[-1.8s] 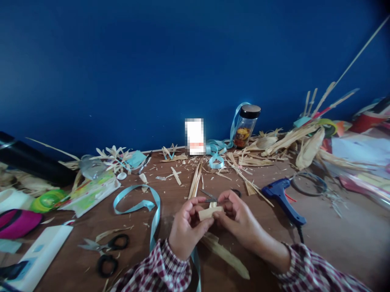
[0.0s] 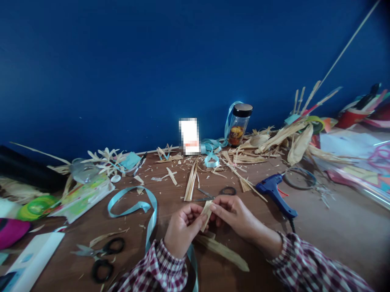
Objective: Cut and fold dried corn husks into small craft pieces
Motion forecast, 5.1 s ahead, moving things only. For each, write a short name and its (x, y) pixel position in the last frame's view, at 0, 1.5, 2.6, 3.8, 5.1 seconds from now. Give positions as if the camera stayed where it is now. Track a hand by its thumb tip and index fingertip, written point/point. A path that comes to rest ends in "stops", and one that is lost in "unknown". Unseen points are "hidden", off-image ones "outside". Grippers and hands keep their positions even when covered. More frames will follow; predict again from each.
short rectangular corn husk piece: (206, 216) (210, 217) (191, 202) (175, 193) (202, 210)
long black-handled scissors: (215, 198) (215, 198) (215, 199) (209, 208) (212, 202)
left hand: (210, 215)/(205, 216) (217, 229)/(210, 207) (195, 205)/(191, 192) (177, 197)/(173, 187) (208, 217)/(203, 202)
right hand: (209, 206)/(211, 214) (211, 204)/(215, 213) (224, 202)/(222, 203) (210, 222)/(206, 207) (210, 220)/(211, 204)

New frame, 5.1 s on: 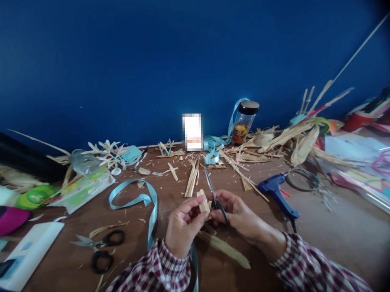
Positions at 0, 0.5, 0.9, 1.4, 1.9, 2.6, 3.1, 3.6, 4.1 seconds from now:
short rectangular corn husk piece: (204, 207) (206, 208) (185, 192) (181, 189) (181, 189) (180, 190) (180, 189) (178, 189) (181, 191)
long black-handled scissors: (214, 199) (215, 199) (211, 206) (205, 217) (205, 216) (205, 214) (205, 213) (206, 216) (215, 197)
left hand: (210, 214)/(204, 199) (212, 216)/(207, 199) (189, 196)/(184, 185) (180, 193)/(177, 182) (181, 194)/(178, 183) (184, 194)/(176, 183) (184, 194)/(175, 183) (181, 192)/(173, 182) (182, 194)/(177, 183)
right hand: (212, 217)/(213, 201) (213, 218)/(214, 199) (215, 216)/(206, 214) (216, 223)/(205, 230) (215, 219)/(205, 228) (213, 216)/(204, 226) (214, 214)/(205, 226) (211, 224)/(206, 222) (230, 209)/(219, 189)

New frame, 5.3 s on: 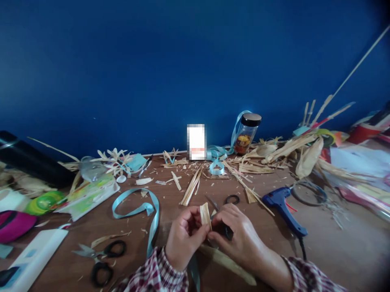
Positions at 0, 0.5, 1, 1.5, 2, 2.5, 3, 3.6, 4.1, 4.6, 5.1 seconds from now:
short rectangular corn husk piece: (205, 216) (203, 218) (202, 215) (213, 213) (213, 213) (213, 213) (213, 213) (213, 213) (211, 215) (212, 208) (206, 208)
thin corn husk strip: hidden (211, 217) (216, 204) (208, 223) (210, 226) (210, 219) (179, 185) (172, 182) stops
left hand: (212, 225)/(207, 214) (205, 217)/(204, 221) (201, 213)/(199, 200) (204, 216)/(207, 217) (211, 223)/(211, 226) (204, 218)/(206, 221) (173, 189)/(174, 191) (166, 172)/(164, 172) (206, 213)/(208, 213) (205, 214)/(209, 205) (205, 215)/(209, 214)
right hand: (210, 233)/(217, 231) (216, 222)/(219, 229) (220, 215)/(222, 222) (217, 228)/(218, 232) (213, 229)/(217, 236) (219, 217)/(219, 223) (225, 210)/(226, 218) (223, 210)/(221, 210) (218, 222)/(225, 225) (225, 210)/(225, 215) (218, 222)/(213, 216)

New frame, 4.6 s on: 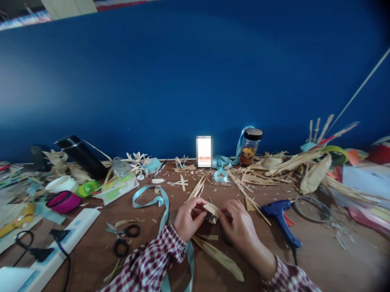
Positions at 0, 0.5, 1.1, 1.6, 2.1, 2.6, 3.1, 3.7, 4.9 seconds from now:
left hand: (204, 212)/(208, 204) (203, 211)/(207, 210) (205, 213)/(203, 213) (206, 212)/(202, 216) (206, 213)/(201, 211) (203, 208)/(201, 201) (200, 207)/(202, 202) (205, 211)/(204, 206) (207, 214)/(207, 220)
right hand: (221, 210)/(221, 215) (214, 218)/(210, 213) (211, 211)/(213, 213) (211, 211)/(214, 214) (212, 211)/(215, 215) (216, 207)/(226, 207) (216, 207)/(226, 208) (215, 207)/(224, 207) (213, 211)/(222, 206)

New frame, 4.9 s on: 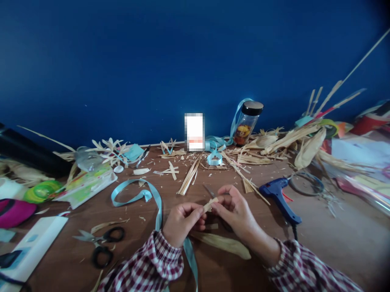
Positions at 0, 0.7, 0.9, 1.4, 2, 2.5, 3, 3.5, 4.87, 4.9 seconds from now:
short rectangular corn husk piece: (210, 205) (209, 208) (211, 206) (211, 206) (210, 208) (210, 210) (212, 207) (211, 213) (217, 201) (216, 202)
left hand: (205, 207)/(205, 213) (212, 214)/(207, 220) (212, 215)/(206, 219) (211, 213)/(205, 220) (211, 213)/(205, 220) (213, 218)/(207, 214) (210, 218)/(212, 214) (213, 220)/(208, 204) (200, 210)/(201, 201) (201, 211)/(202, 202)
right hand: (212, 203)/(221, 195) (212, 205)/(217, 197) (209, 210)/(216, 196) (211, 206)/(218, 198) (213, 202)/(218, 197) (214, 201)/(219, 199) (219, 194)/(217, 191) (214, 203)/(217, 194) (226, 192)/(230, 188) (224, 193)/(229, 189)

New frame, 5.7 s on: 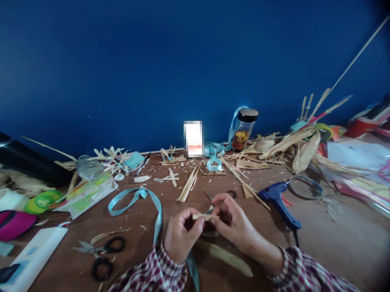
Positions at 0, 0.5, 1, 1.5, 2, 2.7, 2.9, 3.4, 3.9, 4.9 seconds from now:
left hand: (204, 217)/(202, 223) (202, 216)/(201, 221) (201, 212)/(201, 218) (201, 211)/(200, 220) (202, 213)/(197, 221) (205, 214)/(202, 220) (203, 213)/(200, 223) (210, 223)/(205, 210) (210, 226)/(206, 212) (209, 227)/(206, 211)
right hand: (210, 220)/(214, 204) (211, 216)/(218, 204) (214, 210)/(220, 202) (213, 210)/(219, 203) (213, 211)/(220, 204) (213, 211)/(219, 205) (212, 212)/(219, 205) (209, 217)/(217, 208) (211, 219)/(216, 214) (214, 215)/(218, 203)

